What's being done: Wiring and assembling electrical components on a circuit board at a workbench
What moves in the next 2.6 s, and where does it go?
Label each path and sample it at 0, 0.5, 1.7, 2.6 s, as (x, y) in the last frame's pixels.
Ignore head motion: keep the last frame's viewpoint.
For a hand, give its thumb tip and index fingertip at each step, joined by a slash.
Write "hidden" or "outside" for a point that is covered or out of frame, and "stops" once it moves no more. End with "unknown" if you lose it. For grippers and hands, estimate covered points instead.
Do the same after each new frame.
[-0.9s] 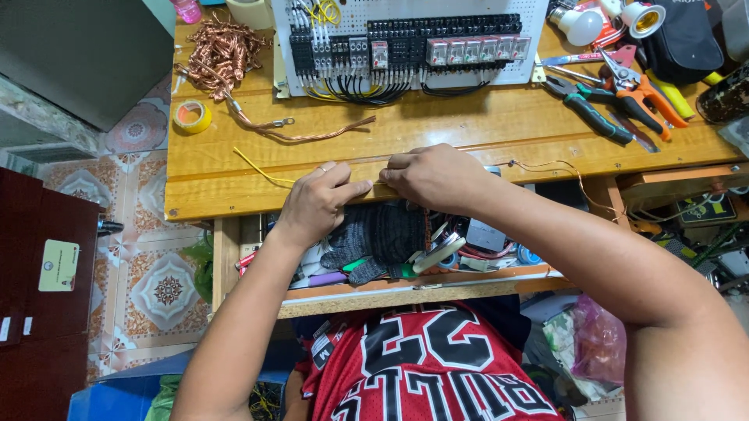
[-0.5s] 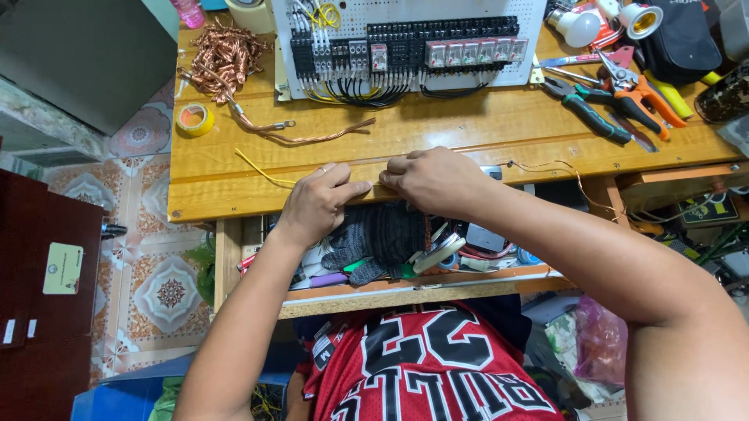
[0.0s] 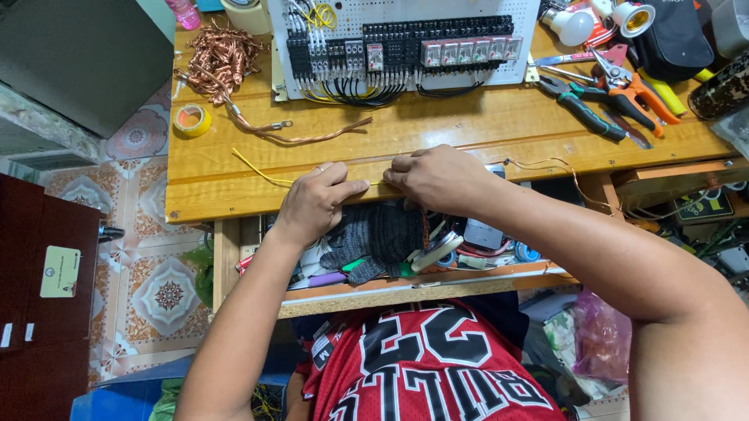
thin yellow wire: (376, 182) (381, 182) (384, 181) (391, 180)
left hand: (343, 188)/(364, 192) (348, 187)/(363, 189) (361, 182)/(375, 186) (359, 181)/(375, 184)
right hand: (398, 185)/(397, 182) (409, 184)/(406, 180) (409, 179)/(404, 177) (432, 186)/(417, 178)

